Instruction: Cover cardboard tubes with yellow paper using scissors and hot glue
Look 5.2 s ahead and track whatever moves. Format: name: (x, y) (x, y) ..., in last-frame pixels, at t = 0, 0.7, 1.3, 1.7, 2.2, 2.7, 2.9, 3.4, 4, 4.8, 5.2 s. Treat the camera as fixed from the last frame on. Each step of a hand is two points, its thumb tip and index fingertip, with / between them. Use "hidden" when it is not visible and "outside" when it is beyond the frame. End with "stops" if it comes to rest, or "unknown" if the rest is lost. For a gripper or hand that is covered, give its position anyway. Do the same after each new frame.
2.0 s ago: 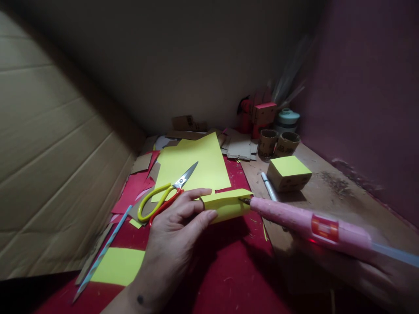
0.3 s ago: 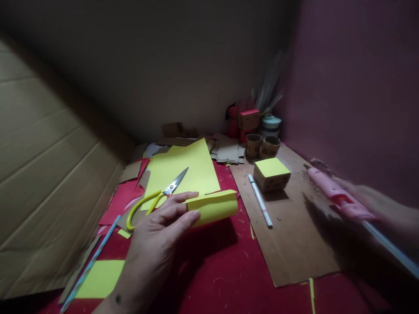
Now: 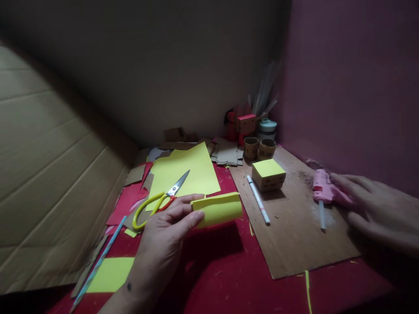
cardboard tube wrapped in yellow paper: (217, 210) (227, 221) (229, 224) (229, 228) (230, 230) (235, 231) (235, 232) (242, 240) (235, 236) (217, 203) (209, 208)
pink hot glue gun: (327, 189) (336, 195) stops
left hand: (205, 209)/(206, 215) (211, 218)/(209, 224) (213, 218)/(211, 217) (214, 221)/(208, 227) (216, 222)/(205, 225) (218, 225)/(216, 216) (218, 226)/(218, 218) (223, 234)/(223, 230) (220, 224)/(213, 207) (203, 207)/(198, 197) (213, 212)/(205, 197)
right hand: (338, 204)/(325, 176) (254, 209)/(253, 204) (252, 214)/(239, 210) (251, 220)/(238, 216) (250, 221)/(237, 218) (254, 220)/(242, 221) (254, 222)/(243, 224) (245, 239)/(225, 229) (254, 228)/(234, 195) (228, 209)/(218, 196) (222, 217)/(215, 210)

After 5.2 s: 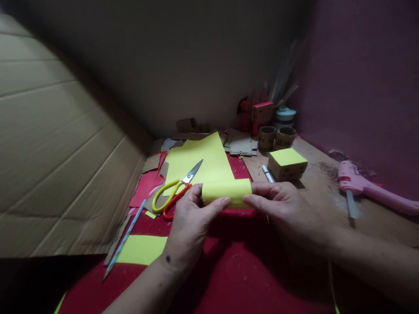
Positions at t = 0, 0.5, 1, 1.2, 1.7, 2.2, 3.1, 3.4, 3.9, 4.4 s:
cardboard tube wrapped in yellow paper: (227, 193) (231, 193) (235, 190) (234, 193) (235, 192) (230, 195) (236, 197) (233, 195) (234, 195) (239, 196)
left hand: (232, 196)/(222, 183) (231, 198)/(227, 188) (230, 195)/(228, 185) (234, 198)/(229, 189) (233, 199)/(230, 186) (237, 201)/(224, 188) (239, 200)/(233, 190) (235, 200)/(230, 187) (236, 203)/(232, 189) (240, 203)/(237, 189)
right hand: (242, 201)/(234, 194) (238, 204)/(229, 185) (246, 199)/(235, 182) (243, 205)/(232, 184) (246, 201)/(233, 184) (242, 211)/(230, 187) (242, 208)/(232, 191) (253, 197)/(245, 194) (246, 200)/(237, 194) (246, 205)/(237, 190)

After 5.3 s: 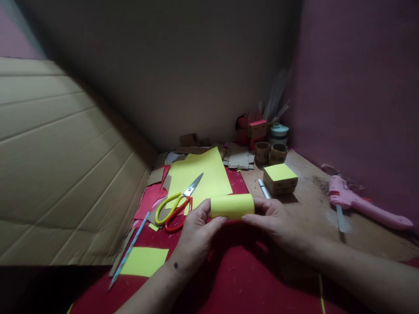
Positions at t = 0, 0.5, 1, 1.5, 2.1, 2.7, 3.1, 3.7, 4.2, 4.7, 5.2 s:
cardboard tube wrapped in yellow paper: (232, 206) (231, 207) (220, 207) (237, 220) (241, 229) (246, 241) (253, 215) (252, 219) (258, 220) (258, 211) (263, 222)
scissors with yellow and red handles: (184, 197) (184, 197) (184, 197) (184, 197) (184, 197) (184, 197) (184, 197) (184, 197) (185, 196) (176, 210) (201, 237)
left hand: (233, 217)/(231, 205) (238, 228)/(219, 187) (213, 203)/(218, 195) (242, 235)/(231, 194) (252, 246)/(234, 201) (242, 239)/(242, 244) (238, 224)/(225, 194) (257, 238)/(248, 204) (179, 212)/(181, 206) (180, 221)/(184, 203) (190, 249)/(205, 217)
right hand: (240, 220)/(230, 202) (250, 222)/(236, 209) (255, 205)/(248, 206) (240, 260)/(226, 202) (238, 268)/(225, 219) (247, 276)/(229, 231) (248, 216)/(238, 207) (244, 216)/(234, 199) (253, 237)/(241, 213) (250, 239)/(246, 209) (264, 254)/(249, 223)

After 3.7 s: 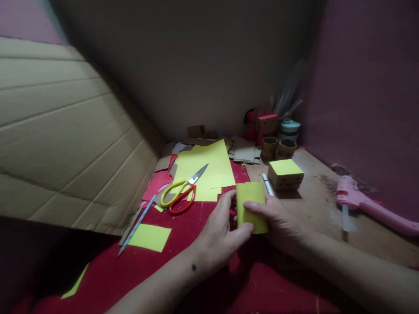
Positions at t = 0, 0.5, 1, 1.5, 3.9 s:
cardboard tube wrapped in yellow paper: (251, 208) (257, 209) (258, 200) (262, 211) (255, 206)
scissors with yellow and red handles: (189, 184) (189, 184) (180, 194) (202, 220) (210, 230)
left hand: (254, 225)/(249, 194) (182, 197)/(184, 192) (182, 204)/(187, 188) (190, 229)/(206, 202) (186, 247)/(207, 221)
right hand: (243, 204)/(235, 188) (251, 223)/(241, 202) (247, 225)/(246, 198) (259, 238)/(247, 210) (253, 217)/(242, 195)

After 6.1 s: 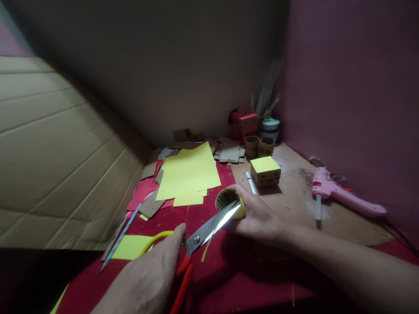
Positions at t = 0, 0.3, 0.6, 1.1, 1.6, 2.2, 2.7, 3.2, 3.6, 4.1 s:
scissors with yellow and red handles: (191, 244) (186, 243) (185, 246) stops
right hand: (223, 226)/(225, 205) (230, 224)/(220, 200) (226, 229)/(215, 201) (225, 228)/(215, 203) (225, 226)/(217, 205) (226, 227)/(222, 205) (230, 233)/(216, 211) (225, 235)/(219, 206) (224, 235)/(217, 206) (229, 231)/(218, 201)

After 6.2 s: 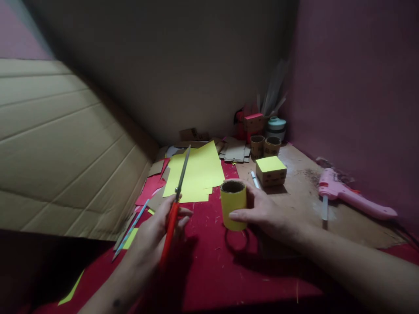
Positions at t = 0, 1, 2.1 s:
cardboard tube wrapped in yellow paper: (234, 205) (223, 195) (214, 195)
scissors with yellow and red handles: (177, 198) (202, 188) (191, 189)
left hand: (186, 214)/(188, 200) (221, 200)/(210, 190) (205, 201)/(200, 204)
right hand: (228, 222)/(225, 190) (236, 188)/(227, 188) (241, 179)/(243, 186)

